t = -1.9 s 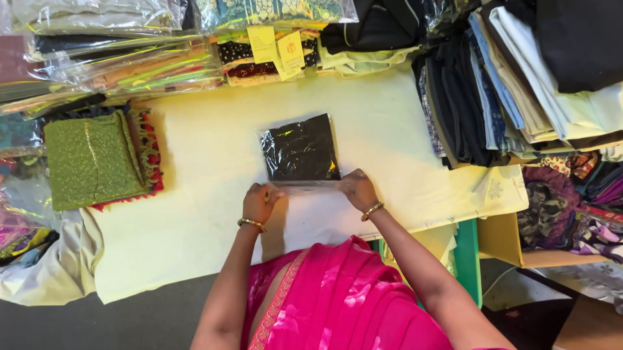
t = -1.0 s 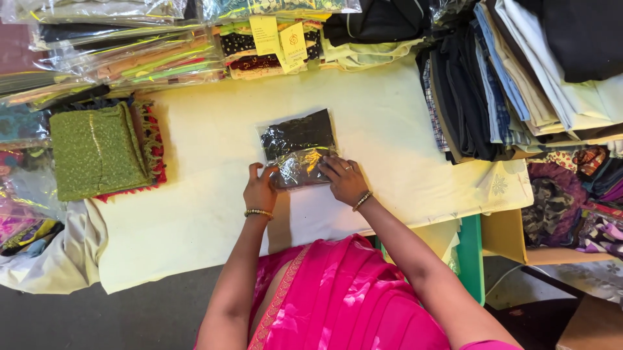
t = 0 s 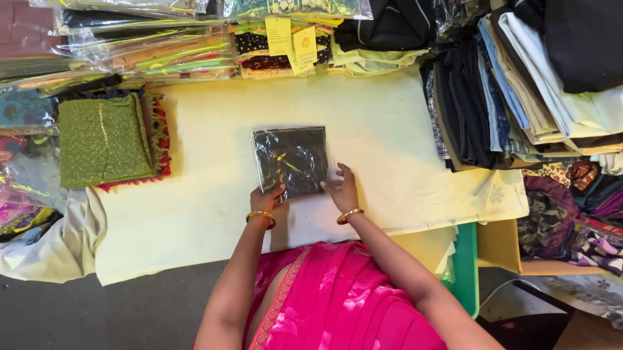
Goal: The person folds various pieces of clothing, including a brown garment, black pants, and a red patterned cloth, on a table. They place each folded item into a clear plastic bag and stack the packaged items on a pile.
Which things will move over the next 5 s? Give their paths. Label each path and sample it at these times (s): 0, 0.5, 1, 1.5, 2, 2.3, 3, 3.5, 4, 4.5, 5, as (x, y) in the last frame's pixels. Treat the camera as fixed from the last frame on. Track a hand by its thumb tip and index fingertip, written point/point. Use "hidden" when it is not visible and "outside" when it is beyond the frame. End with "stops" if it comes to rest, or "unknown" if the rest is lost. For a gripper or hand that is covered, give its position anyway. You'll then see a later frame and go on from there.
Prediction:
black garment packed in a clear bag: (290, 161) (289, 160) (157, 47) outside (5, 2) stops
left hand: (283, 186)/(278, 184) (278, 189)/(273, 183) (117, 141)/(115, 89) outside (30, 38)/outside (85, 13)/outside (18, 12)/outside (107, 158)/(84, 150) (250, 188)/(247, 167) (235, 249)/(237, 230) (169, 189)/(156, 182)
right hand: (322, 182)/(339, 162) (314, 179)/(317, 169) (212, 101)/(218, 74) (103, 111)/(96, 66) (173, 130)/(168, 106) (180, 144)/(172, 122) (237, 156)/(226, 143) (313, 174)/(305, 156) (375, 190)/(378, 172) (354, 194)/(347, 177) (284, 204)/(274, 186)

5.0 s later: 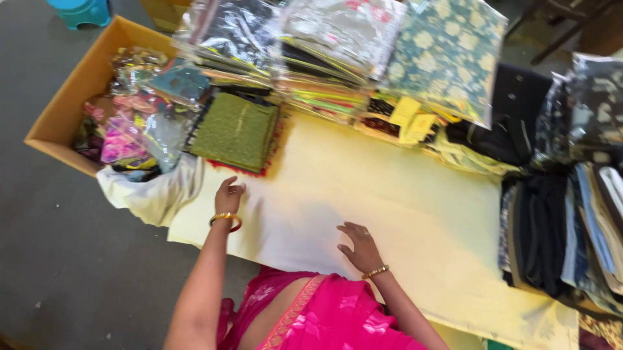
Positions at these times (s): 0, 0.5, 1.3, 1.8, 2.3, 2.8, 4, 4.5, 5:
bundle of folded red, blue and green fringed cloths: (237, 132) (242, 130) (219, 115) (261, 162) (265, 168) (272, 171) (363, 198) (359, 200) (355, 199)
clear plastic bag: (164, 131) (164, 131) (164, 131) (164, 131) (164, 131) (164, 131) (164, 131) (207, 111) (265, 158)
left hand: (247, 188)/(240, 178) (234, 149)/(241, 157) (260, 157)/(247, 128) (276, 174)/(265, 153) (253, 177)/(231, 167) (266, 188)/(240, 174) (212, 134)/(197, 129) (237, 153)/(240, 138) (271, 200)/(286, 186)
right hand: (340, 247)/(339, 227) (309, 235)/(307, 215) (316, 243)/(314, 229) (312, 231)/(310, 220) (295, 170)/(305, 156) (293, 177)/(303, 164) (374, 198)/(388, 191) stops

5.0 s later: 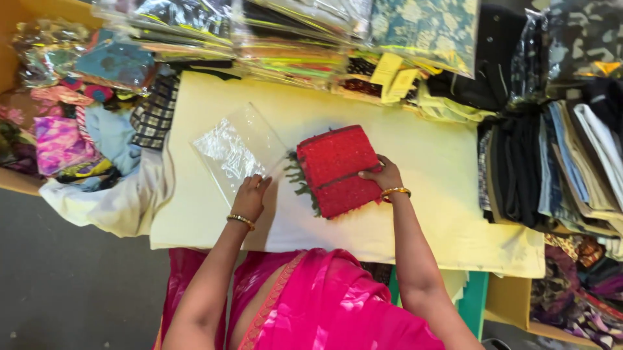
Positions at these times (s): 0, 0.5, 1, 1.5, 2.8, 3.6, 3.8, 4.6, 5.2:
bundle of folded red, blue and green fringed cloths: (340, 170) (397, 186) (403, 186) (403, 186) (403, 186) (395, 188) (394, 186) (407, 180) (324, 174)
clear plastic bag: (239, 153) (313, 169) (303, 159) (248, 149) (242, 107) (283, 149) (285, 149) (281, 138) (281, 138)
left hand: (257, 197)/(270, 179) (311, 222)/(321, 207) (297, 190)/(284, 162) (225, 168)/(209, 153) (262, 147)/(262, 149) (307, 204)/(300, 196) (321, 217)/(323, 182) (328, 225)/(330, 181) (290, 195)/(289, 183)
right hand: (361, 175)/(375, 156) (428, 192)/(440, 174) (360, 193)/(377, 162) (306, 204)/(298, 175) (324, 207)/(323, 180) (421, 191)/(437, 174) (418, 191)/(434, 173) (441, 196)/(438, 160) (356, 179)/(360, 161)

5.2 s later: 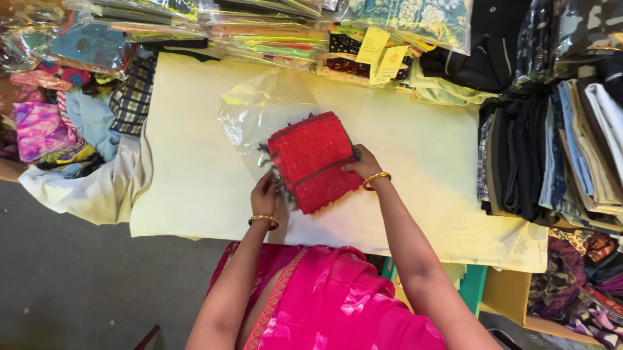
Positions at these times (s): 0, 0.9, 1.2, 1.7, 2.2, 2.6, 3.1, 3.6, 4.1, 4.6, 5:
bundle of folded red, blue and green fringed cloths: (313, 161) (300, 151) (309, 146) (335, 144) (371, 157) (332, 189) (306, 193) (318, 172) (314, 175) (336, 175) (291, 182)
clear plastic bag: (269, 122) (269, 122) (269, 122) (266, 128) (273, 128) (267, 125) (268, 118) (253, 119) (242, 112) (241, 132) (231, 129)
left hand: (275, 184)/(274, 171) (313, 175)/(275, 164) (310, 180)/(292, 161) (302, 203)/(299, 183) (286, 177)/(286, 176) (280, 170)/(277, 171) (266, 164)/(266, 164) (298, 153)/(292, 143) (290, 140)/(291, 138) (287, 159)/(290, 148) (270, 151)/(278, 145)
right hand: (343, 168)/(348, 149) (307, 199)/(313, 148) (312, 182)/(325, 144) (331, 169)/(348, 145) (356, 184)/(368, 168) (340, 215)/(353, 184) (323, 209)/(323, 178) (337, 193)/(337, 163) (328, 200)/(331, 170) (348, 202)/(359, 178) (307, 204)/(306, 174)

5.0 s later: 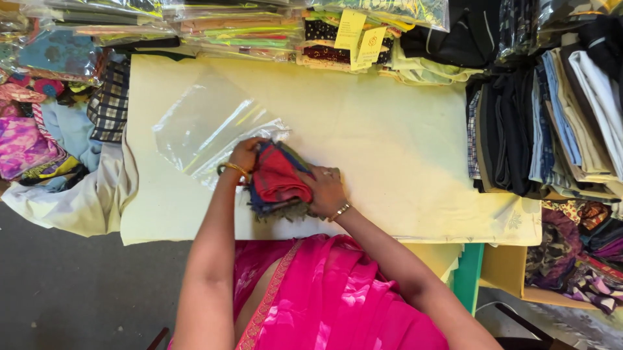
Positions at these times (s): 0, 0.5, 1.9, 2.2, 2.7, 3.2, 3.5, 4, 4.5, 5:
bundle of folded red, blue and green fringed cloths: (282, 178) (284, 178) (273, 176) (272, 165) (275, 163) (270, 165) (270, 164) (271, 163) (283, 156) (265, 160)
clear plastic bag: (219, 128) (224, 141) (196, 149) (202, 124) (205, 118) (205, 122) (206, 118) (205, 117) (216, 124) (215, 153)
left hand: (259, 148)/(267, 141) (262, 163)/(278, 147) (252, 155)/(264, 138) (235, 180)/(239, 156) (241, 160)/(241, 148) (226, 176)/(230, 166) (231, 162)/(234, 156) (227, 171)/(226, 161) (259, 178)/(256, 146) (279, 194)/(285, 162)
right hand: (300, 199)/(296, 168) (304, 191)/(297, 160) (297, 187)/(284, 157) (301, 176)/(291, 149) (300, 183)/(289, 150) (299, 183)/(289, 149) (299, 183)/(289, 148) (298, 182)/(290, 148) (301, 174)/(303, 152) (287, 186)/(285, 165)

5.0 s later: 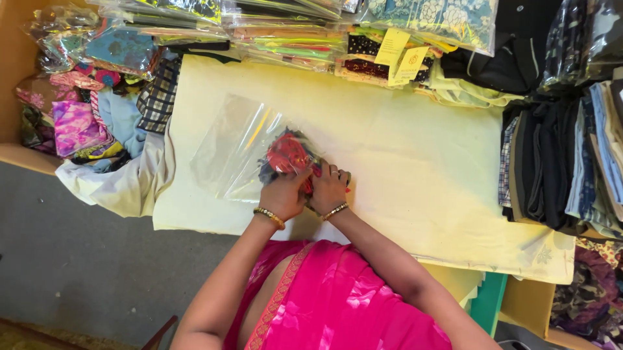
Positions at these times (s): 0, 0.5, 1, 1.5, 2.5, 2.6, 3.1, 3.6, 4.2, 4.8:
bundle of folded red, blue and green fringed cloths: (292, 162) (285, 166) (304, 147) (325, 143) (320, 168) (319, 166) (316, 169) (317, 164) (313, 169) (308, 169)
clear plastic bag: (248, 149) (262, 143) (290, 126) (323, 135) (310, 141) (309, 138) (307, 141) (308, 136) (308, 142) (303, 141)
left hand: (302, 196)/(312, 167) (324, 166)/(323, 162) (315, 180)/(324, 166) (316, 175)/(315, 154) (280, 157)/(304, 150) (279, 157)/(302, 151) (291, 197)/(292, 194) (329, 216)/(331, 205) (333, 196)/(325, 167) (319, 172)/(305, 146)
right hand: (309, 190)/(310, 170) (301, 196)/(310, 170) (314, 175)/(321, 160) (327, 161)/(329, 145) (316, 175)/(315, 152) (313, 179)/(312, 152) (335, 182)/(332, 160) (340, 195)/(342, 172) (337, 194)/(332, 171) (326, 204)/(326, 179)

